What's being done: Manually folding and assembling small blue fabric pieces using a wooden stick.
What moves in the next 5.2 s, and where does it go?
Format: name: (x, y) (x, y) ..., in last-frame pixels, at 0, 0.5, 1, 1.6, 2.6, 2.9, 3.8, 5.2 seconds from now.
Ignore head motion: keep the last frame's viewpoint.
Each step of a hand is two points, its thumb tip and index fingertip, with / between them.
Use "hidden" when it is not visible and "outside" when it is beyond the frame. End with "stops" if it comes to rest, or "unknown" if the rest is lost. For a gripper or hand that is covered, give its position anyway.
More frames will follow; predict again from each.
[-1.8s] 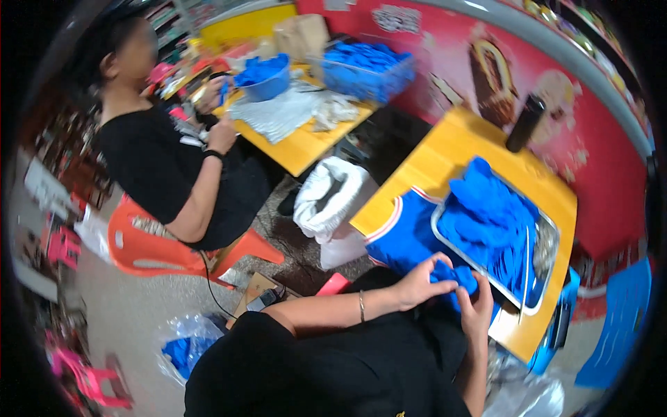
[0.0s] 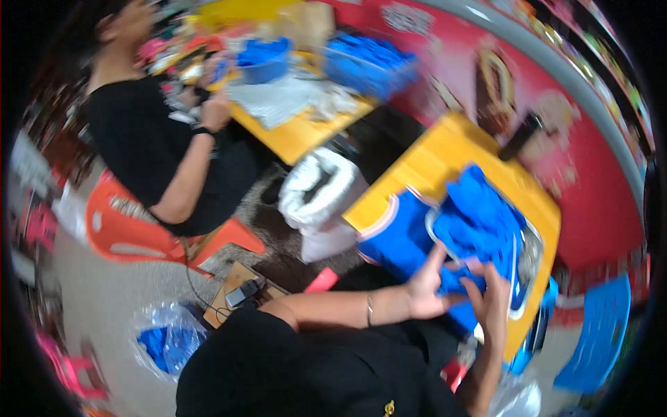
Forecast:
small blue fabric piece: (461, 279) (464, 278) (459, 283) (455, 286) (498, 293) (515, 337) (455, 284) (396, 248)
left hand: (439, 240)/(476, 260) (461, 273)/(467, 266) (454, 282)/(455, 270) (450, 286)/(452, 274) (448, 255)/(460, 259) (437, 243)/(470, 258) (462, 276)/(458, 268) (428, 239)/(411, 237)
right hand: (478, 293)/(486, 288) (471, 276)/(481, 272) (470, 279)/(472, 271) (457, 292)/(466, 287) (490, 289)/(495, 286) (520, 331)/(517, 317) (465, 291)/(475, 287) (566, 372)/(564, 380)

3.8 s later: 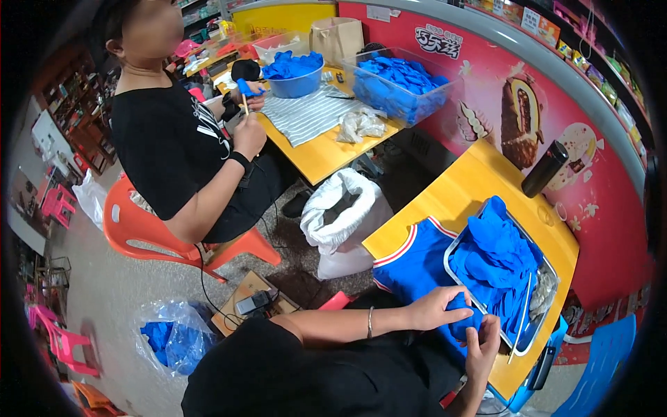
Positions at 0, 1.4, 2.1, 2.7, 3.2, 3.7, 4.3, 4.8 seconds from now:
small blue fabric piece: (464, 318) (409, 280) (455, 313) (481, 337) (473, 320) (471, 310) (462, 289) (457, 277)
pale wooden stick: (523, 318) (523, 318) (523, 318) (523, 318) (523, 318) (523, 318) (526, 307) (502, 291)
left hand: (471, 311)/(469, 302) (442, 274)/(425, 270) (469, 297)/(463, 301) (459, 281)/(472, 298) (465, 290)/(483, 309) (476, 281)/(483, 284) (476, 261)/(477, 282) (466, 249)/(473, 267)
right hand: (473, 325)/(483, 322) (559, 411)/outside (467, 322)/(468, 300) (481, 329)/(492, 317) (481, 320)/(494, 311) (475, 335)/(488, 324) (520, 323)/(528, 317) (515, 313)/(519, 300)

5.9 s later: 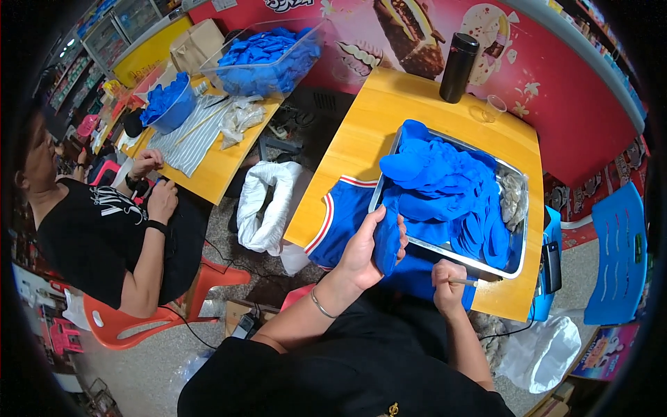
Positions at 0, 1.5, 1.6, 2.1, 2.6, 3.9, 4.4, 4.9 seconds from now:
small blue fabric piece: (387, 238) (388, 241) (385, 238) (373, 226) (375, 225) (378, 220) (374, 215) (380, 209)
pale wooden stick: (459, 280) (459, 243) (452, 233) (439, 231) (435, 241) (417, 243) (411, 233) (411, 234)
left hand: (383, 205)/(400, 217) (382, 205)/(402, 219) (377, 202)/(398, 215) (359, 193)/(385, 200) (360, 191)/(387, 196) (356, 193)/(383, 176) (360, 194)/(373, 175) (377, 194)/(380, 171)
right hand: (440, 263)/(439, 280) (441, 253)/(436, 268) (443, 253)/(433, 263) (465, 246)/(461, 236) (465, 250)/(465, 241) (430, 256)/(425, 236) (436, 255)/(426, 233) (425, 255)/(418, 232)

